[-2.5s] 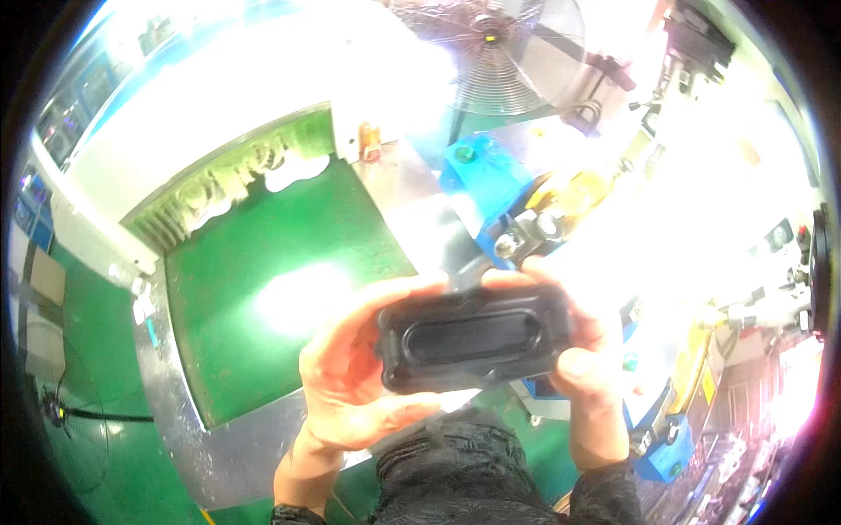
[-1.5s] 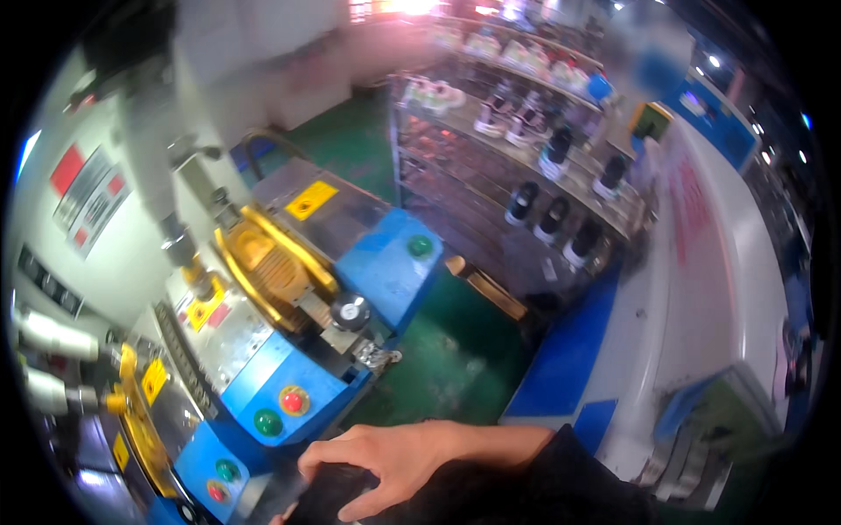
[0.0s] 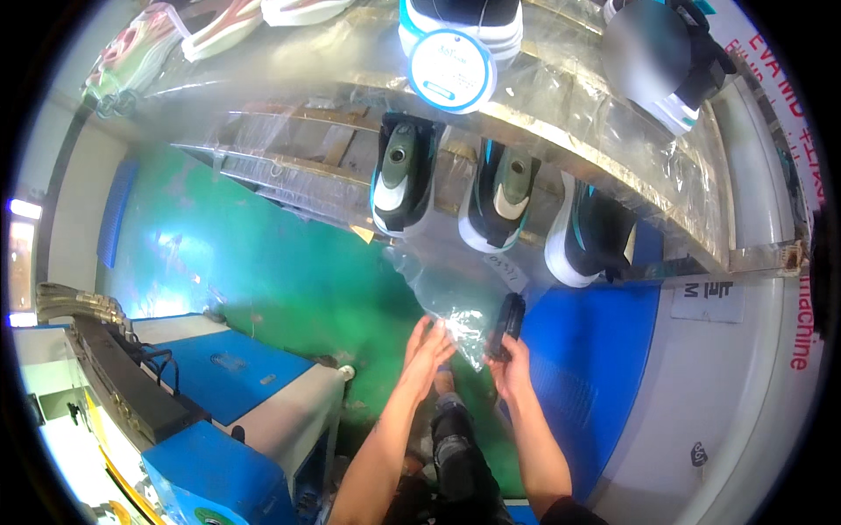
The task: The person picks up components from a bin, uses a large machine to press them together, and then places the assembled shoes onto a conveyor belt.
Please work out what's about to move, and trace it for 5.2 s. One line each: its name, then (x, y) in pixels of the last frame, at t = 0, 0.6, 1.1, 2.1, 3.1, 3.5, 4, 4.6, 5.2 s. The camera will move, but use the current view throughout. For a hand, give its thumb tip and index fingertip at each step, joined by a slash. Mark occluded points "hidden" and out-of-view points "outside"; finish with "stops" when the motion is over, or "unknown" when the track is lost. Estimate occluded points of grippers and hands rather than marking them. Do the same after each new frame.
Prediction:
black rectangular device: (507, 327) (527, 278) (454, 293) (500, 328) (493, 336) (453, 370) (457, 383) (482, 380) (479, 386)
clear plastic bag with white label: (457, 289) (436, 278) (435, 268) (423, 284) (440, 300) (451, 324) (450, 341) (426, 381) (419, 395)
left hand: (438, 323)/(435, 318) (378, 284)/(382, 284) (398, 283)/(387, 287) (402, 300)/(400, 301) (411, 310)/(411, 311) (385, 350)/(388, 344) (384, 372)/(386, 367) (441, 438)/(443, 429) (470, 479)/(457, 475)
right hand: (502, 335)/(496, 333) (533, 275)/(530, 273) (447, 299)/(439, 302) (496, 330)/(490, 325) (495, 338)/(490, 330) (462, 383)/(469, 357) (458, 399)/(467, 375) (503, 398)/(481, 373) (516, 423)/(482, 380)

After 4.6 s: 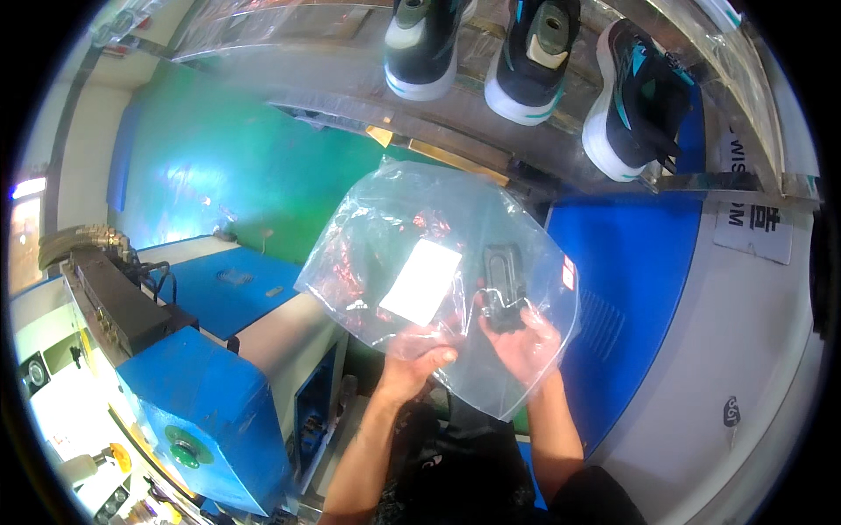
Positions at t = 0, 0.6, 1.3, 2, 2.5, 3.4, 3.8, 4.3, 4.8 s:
black rectangular device: (503, 286) (501, 289) (472, 294) (482, 280) (469, 322) (522, 295) (479, 344) (475, 343) (459, 357)
clear plastic bag with white label: (440, 282) (432, 296) (444, 299) (474, 321) (446, 320) (458, 302) (427, 300) (426, 292) (435, 299)
left hand: (453, 351)/(456, 341) (482, 403)/(468, 397) (499, 404)/(474, 353) (517, 413)/(503, 359) (424, 363)/(431, 343) (396, 347)/(382, 334) (424, 367)/(401, 332) (392, 361)/(396, 326) (396, 354)/(410, 318)
right hand: (526, 308)/(502, 278) (542, 337)/(504, 283) (483, 348)/(483, 300) (506, 301)/(496, 281) (489, 382)/(484, 359) (544, 326)/(547, 315) (492, 373)/(489, 356) (527, 350)/(499, 319) (469, 362)/(444, 352)

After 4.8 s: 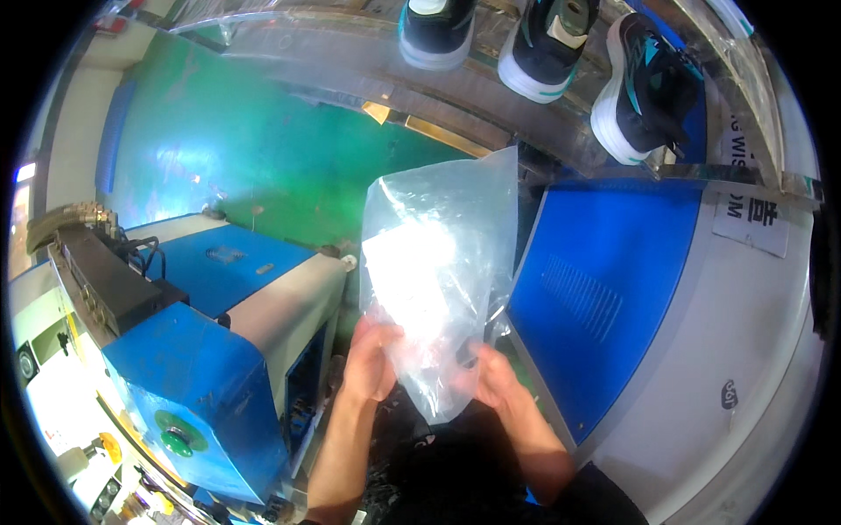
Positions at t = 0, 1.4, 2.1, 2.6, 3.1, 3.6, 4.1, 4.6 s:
black rectangular device: (460, 335) (502, 208) hidden hidden hidden hidden hidden hidden
clear plastic bag with white label: (436, 276) (504, 169) (569, 137) (575, 145) hidden hidden hidden hidden
left hand: (398, 331)/(411, 294) (428, 341)/(418, 308) (416, 367)/(409, 341) (411, 382)/(404, 361) (440, 450)/(439, 431) outside/(336, 518) unknown
right hand: (469, 341)/(442, 331) (508, 217)/(498, 212) (581, 124)/(572, 120) (606, 157)/(601, 166) (431, 341)/(429, 349) (388, 443)/(388, 434) (391, 510)/(391, 502) outside

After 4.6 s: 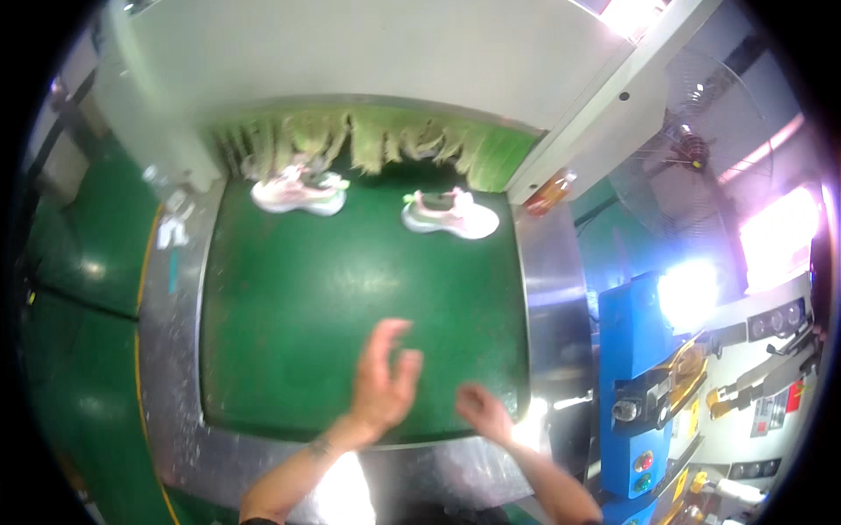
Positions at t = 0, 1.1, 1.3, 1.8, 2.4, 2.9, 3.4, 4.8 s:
pink and white sneaker: (451, 215) (499, 466) (576, 493) (686, 451) (694, 372) (690, 360) (733, 362) (700, 354)
metal adjustment knob: (624, 411) (624, 411) (624, 411) (624, 411) (608, 402) (607, 425) hidden (636, 404)
left hand: (411, 355)/(403, 325) (519, 516)/(532, 482) outside/(564, 503) (535, 461)/(542, 448) (536, 452)/(539, 435) (558, 440)/(556, 423) (627, 419)/(632, 396) (642, 415)/(633, 388)
right hand: (456, 408)/(466, 387) outside/(636, 499) outside/(590, 519) (687, 468)/(680, 460) (703, 364)/(704, 362) (704, 346)/(699, 351) (689, 372)/(707, 346) (702, 346)/(713, 358)

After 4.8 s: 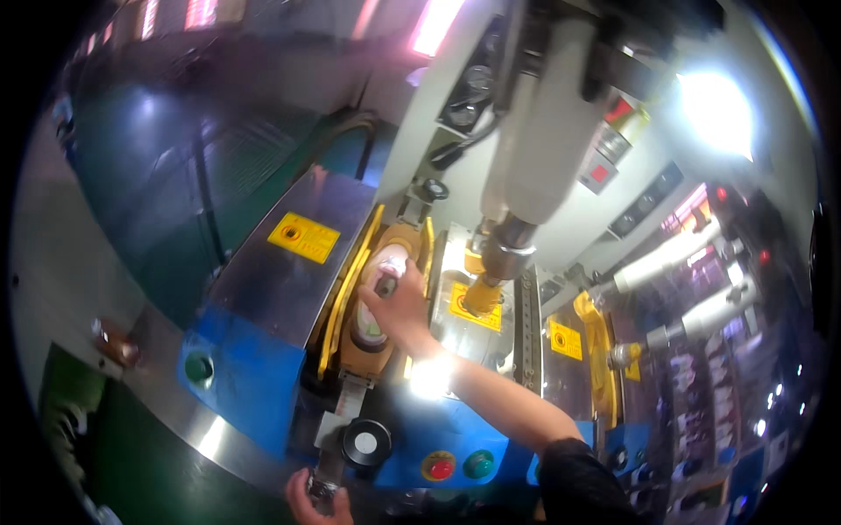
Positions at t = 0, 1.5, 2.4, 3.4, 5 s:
pink and white sneaker: (381, 291) (511, 344) stops
metal adjustment knob: (321, 491) (312, 454) stops
left hand: (343, 488)/(306, 472) outside unknown
right hand: (368, 288)/(409, 266) outside unknown

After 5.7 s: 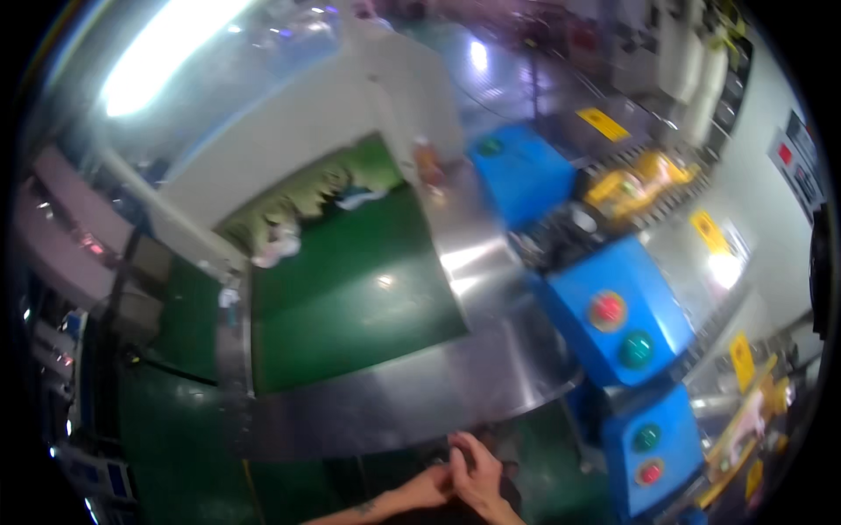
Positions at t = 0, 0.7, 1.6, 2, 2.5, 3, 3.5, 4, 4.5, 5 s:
pink and white sneaker: (647, 181) (647, 181) (647, 181) (647, 181) (647, 181) (647, 181) (647, 181) (638, 198) (624, 168) (632, 189)
black and teal sneaker: (360, 197) (360, 197) (361, 384) (377, 385) (412, 404) (397, 381) (576, 403) (658, 273) (612, 211) (616, 240)
left hand: (459, 490)/(467, 476) (312, 351)/(304, 343) (350, 351)/(375, 369) (351, 385)/(399, 382) (380, 400)/(432, 399) (368, 410)/(420, 358) (524, 342)/(512, 313) (645, 206)/(641, 195) (577, 170)/(578, 170) (628, 187)/(621, 189)
right hand: (456, 450)/(459, 434) (358, 276)/(357, 255) (381, 387)/(365, 356) (376, 406)/(375, 362) (453, 380)/(448, 367) (388, 453)/(432, 389) (569, 443)/(587, 417) (620, 369)/(640, 363) (619, 237)/(631, 240) (621, 299)/(633, 304)

